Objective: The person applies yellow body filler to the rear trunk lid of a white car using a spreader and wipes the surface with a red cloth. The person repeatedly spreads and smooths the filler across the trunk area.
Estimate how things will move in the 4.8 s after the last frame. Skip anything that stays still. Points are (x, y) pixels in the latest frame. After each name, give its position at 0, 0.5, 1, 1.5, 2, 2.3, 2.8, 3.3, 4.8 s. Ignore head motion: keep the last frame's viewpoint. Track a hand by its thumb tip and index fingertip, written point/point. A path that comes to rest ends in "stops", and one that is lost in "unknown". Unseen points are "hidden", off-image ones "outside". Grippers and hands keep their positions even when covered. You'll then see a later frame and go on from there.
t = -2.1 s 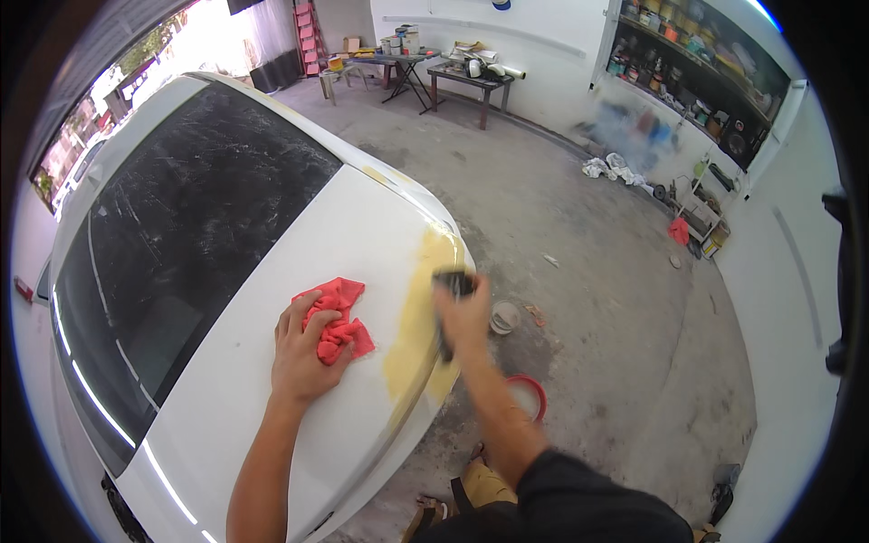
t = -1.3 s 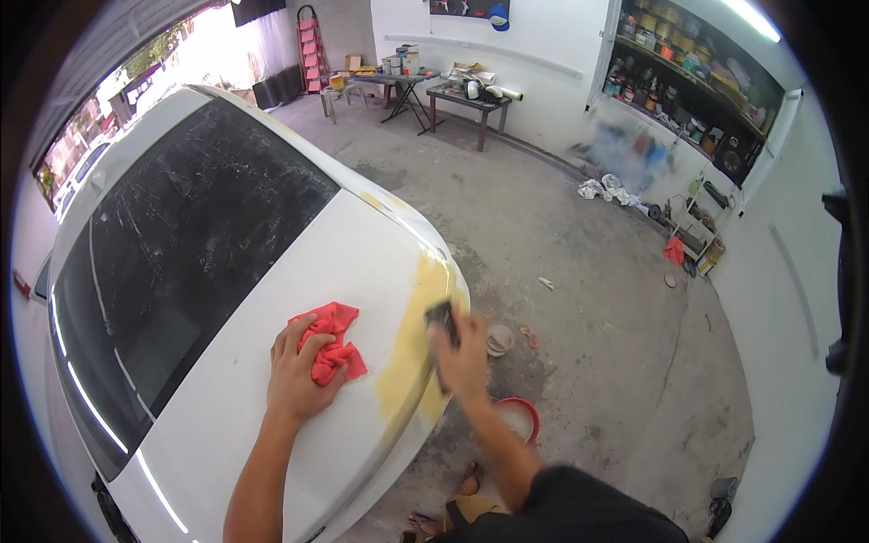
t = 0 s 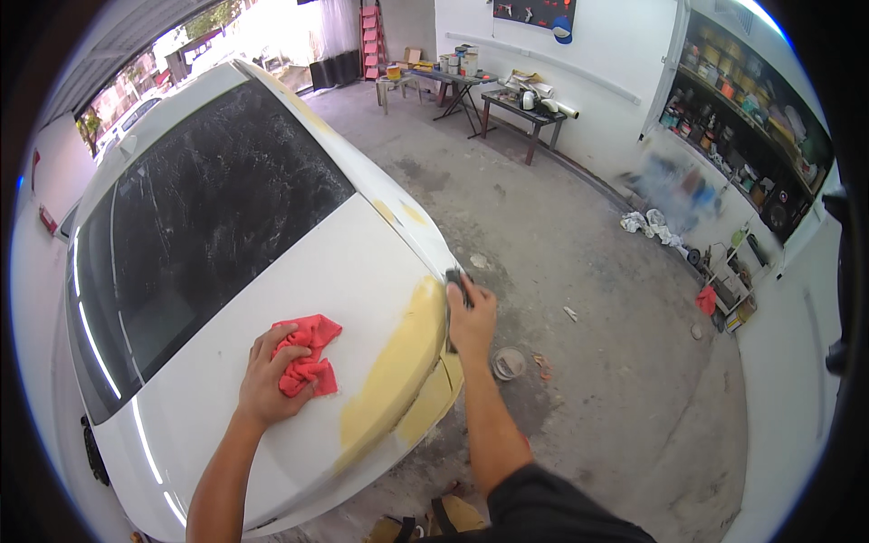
red cloth: (307, 356) (312, 351) (320, 337) (325, 335) (323, 333) (323, 334) (316, 335) (313, 336) (308, 340)
black sanding block: (455, 296) (450, 345) (381, 423) (384, 418) (362, 446) (454, 290) (435, 338) (445, 302) (408, 346)
left hand: (310, 385)/(305, 357) (318, 378)/(311, 350) (323, 362)/(313, 329) (333, 361)/(322, 325) (334, 358)/(323, 326) (330, 361)/(321, 331) (325, 364)/(316, 333) (322, 365)/(313, 334) (313, 368)/(304, 338)
right hand: (443, 308)/(457, 293) (443, 313)/(455, 292) (372, 436)/(368, 415) (369, 436)/(377, 412) (358, 441)/(366, 418) (439, 312)/(455, 292) (417, 345)/(437, 320) (431, 312)/(446, 291) (427, 364)/(405, 337)

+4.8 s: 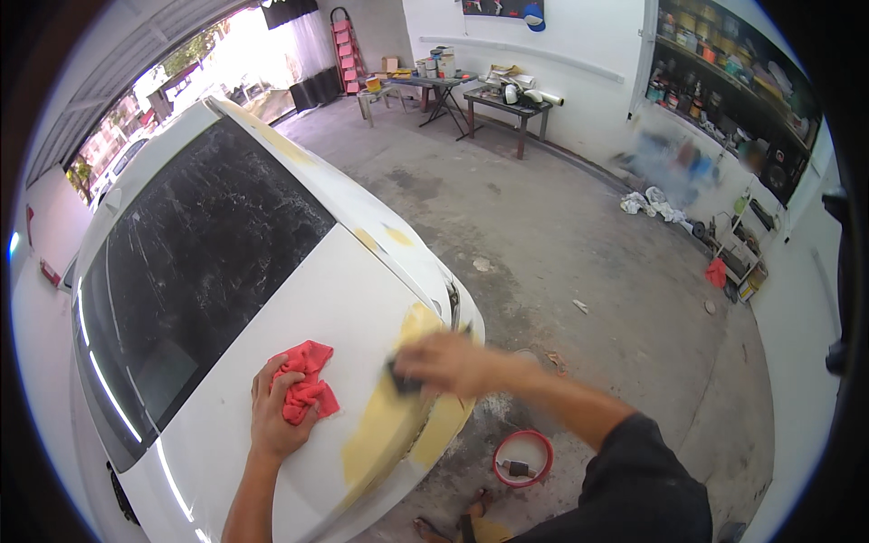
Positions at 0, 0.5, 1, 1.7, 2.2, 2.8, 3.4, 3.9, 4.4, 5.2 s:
red cloth: (306, 381) (308, 377) (311, 374) (314, 371) (313, 373) (348, 439) (433, 345) (296, 494) (328, 394) (339, 382)
black sanding block: (406, 376) (355, 464) (378, 435) (349, 488) (369, 446) (540, 350) (563, 445) (475, 443) (445, 459) (424, 374)
left hand: (314, 408)/(301, 380) (317, 400)/(302, 373) (321, 395)/(307, 368) (324, 393)/(309, 365) (321, 395)/(308, 370) (340, 467)/(357, 443) (437, 371)/(441, 352) (312, 515)/(308, 494) (334, 411)/(330, 390) (352, 403)/(345, 377)
right hand: (428, 391)/(401, 368) (377, 476)/(350, 444) (398, 452)/(373, 424) (378, 489)/(345, 477) (398, 459)/(365, 446) (551, 338)/(550, 317) (574, 433)/(576, 415) (479, 427)/(480, 401) (436, 443)/(448, 419) (411, 388)/(428, 363)

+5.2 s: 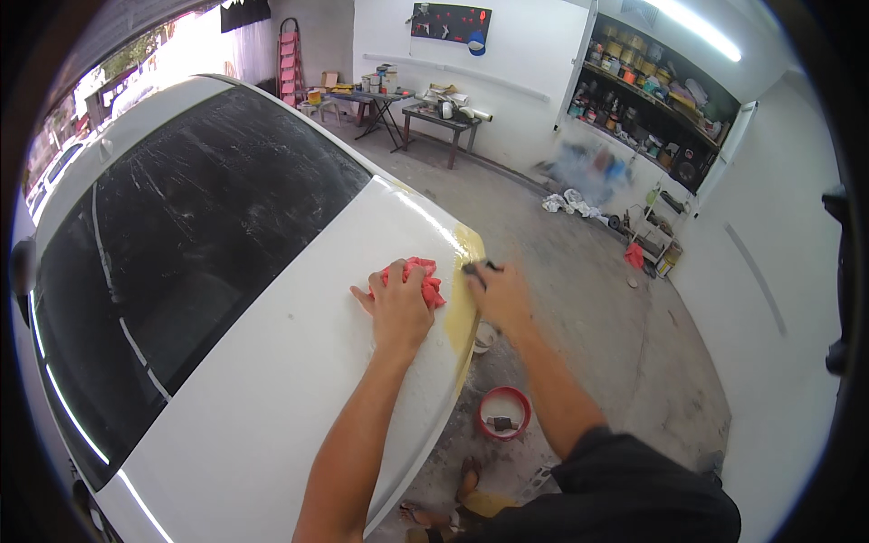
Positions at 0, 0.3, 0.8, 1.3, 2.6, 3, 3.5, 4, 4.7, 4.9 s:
black sanding block: (477, 271) (476, 254) (468, 293) (462, 296) (459, 362) (467, 314) (460, 357) (460, 363) (474, 260) (472, 270)
left hand: (425, 301)/(421, 276) (425, 306)/(419, 280) (422, 308)/(415, 280) (415, 312)/(412, 285) (417, 306)/(411, 279) (409, 311)/(407, 284) (409, 310)/(408, 283) (410, 308)/(408, 281) (426, 307)/(425, 276) (424, 303)/(425, 273)
right hand: (469, 284)/(476, 266) (468, 266)/(473, 251) (458, 296)/(467, 275) (454, 298)/(458, 276) (451, 367)/(459, 337) (460, 318)/(462, 294) (449, 361)/(457, 328) (446, 369)/(460, 337) (466, 265)/(478, 254) (463, 284)/(473, 267)

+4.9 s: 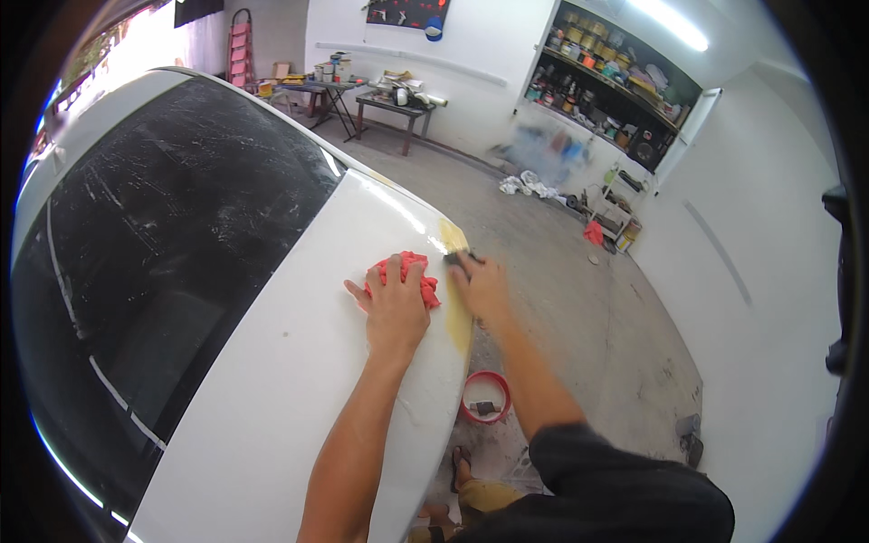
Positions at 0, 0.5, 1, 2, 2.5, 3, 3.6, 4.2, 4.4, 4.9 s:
red cloth: (409, 278) (405, 281) (404, 283) (401, 282) (449, 315) (454, 243) (426, 288) (449, 307) (457, 290) (449, 273)
black sanding block: (459, 262) (464, 261) (465, 273) (460, 262) (459, 256) (469, 358) (449, 386) (464, 330) (451, 331) (449, 357)
left hand: (417, 300)/(417, 269) (413, 306)/(409, 273) (404, 307)/(403, 274) (401, 300)/(403, 274) (450, 343)/(462, 313) (454, 258)/(456, 243) (428, 304)/(430, 286) (452, 321)/(456, 307) (458, 299)/(461, 282) (453, 280)/(446, 260)
right hand: (452, 277)/(459, 259) (454, 275)/(463, 255) (456, 281)/(467, 262) (453, 270)/(460, 254) (475, 223)/(465, 223) (480, 322)/(467, 324) (446, 386)/(457, 361) (463, 327)/(461, 315) (463, 311)/(458, 299) (461, 315)/(459, 307)

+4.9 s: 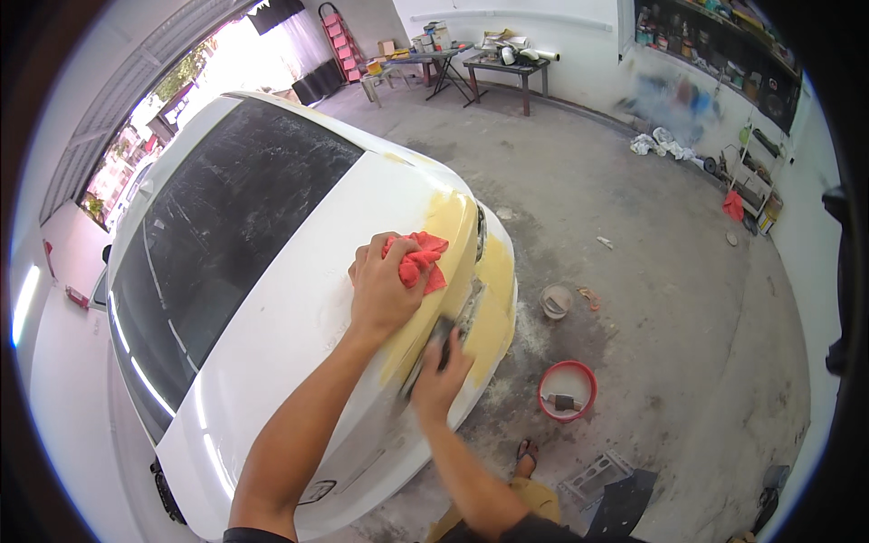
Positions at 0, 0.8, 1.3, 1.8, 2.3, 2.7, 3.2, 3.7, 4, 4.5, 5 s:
black sanding block: (433, 352) (439, 354) (473, 275) (482, 219) (455, 295) (456, 295) (460, 305) (480, 250) (477, 259) (461, 311) (437, 367)
right hand: (449, 308)/(467, 296) (442, 342)/(458, 315) (470, 277)/(480, 266) (469, 234)/(476, 229) (456, 278)/(467, 269) (463, 269)/(470, 266) (471, 273)/(473, 268) (473, 267)/(469, 270) (463, 276)/(469, 264) (453, 316)/(469, 294) (442, 341)/(458, 316)

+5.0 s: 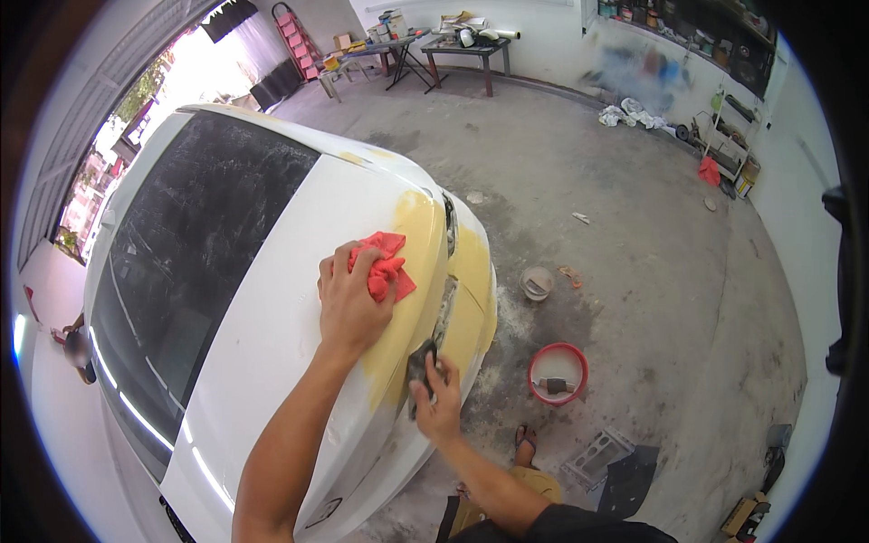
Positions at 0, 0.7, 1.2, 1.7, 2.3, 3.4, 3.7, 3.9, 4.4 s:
red cloth: (383, 266) (385, 264) (387, 263) (404, 284) (399, 270) (361, 288) (365, 287) stops
black sanding block: (421, 376) (420, 375) (433, 315) (446, 280) (414, 370) (399, 374) (436, 278) (421, 325) (444, 249)
left hand: (389, 285)/(380, 258) (394, 282)/(383, 254) (396, 280)/(382, 253) (409, 300)/(403, 276) (404, 288)/(393, 260) (371, 305)/(354, 277) stops
right hand: (422, 348)/(437, 321) (437, 330)/(450, 316) (445, 300)/(438, 294) (446, 285)/(440, 280) (439, 329)/(428, 328) (423, 321)/(432, 312) (444, 269)/(440, 268) (438, 289)/(439, 286) (449, 245)/(440, 244)

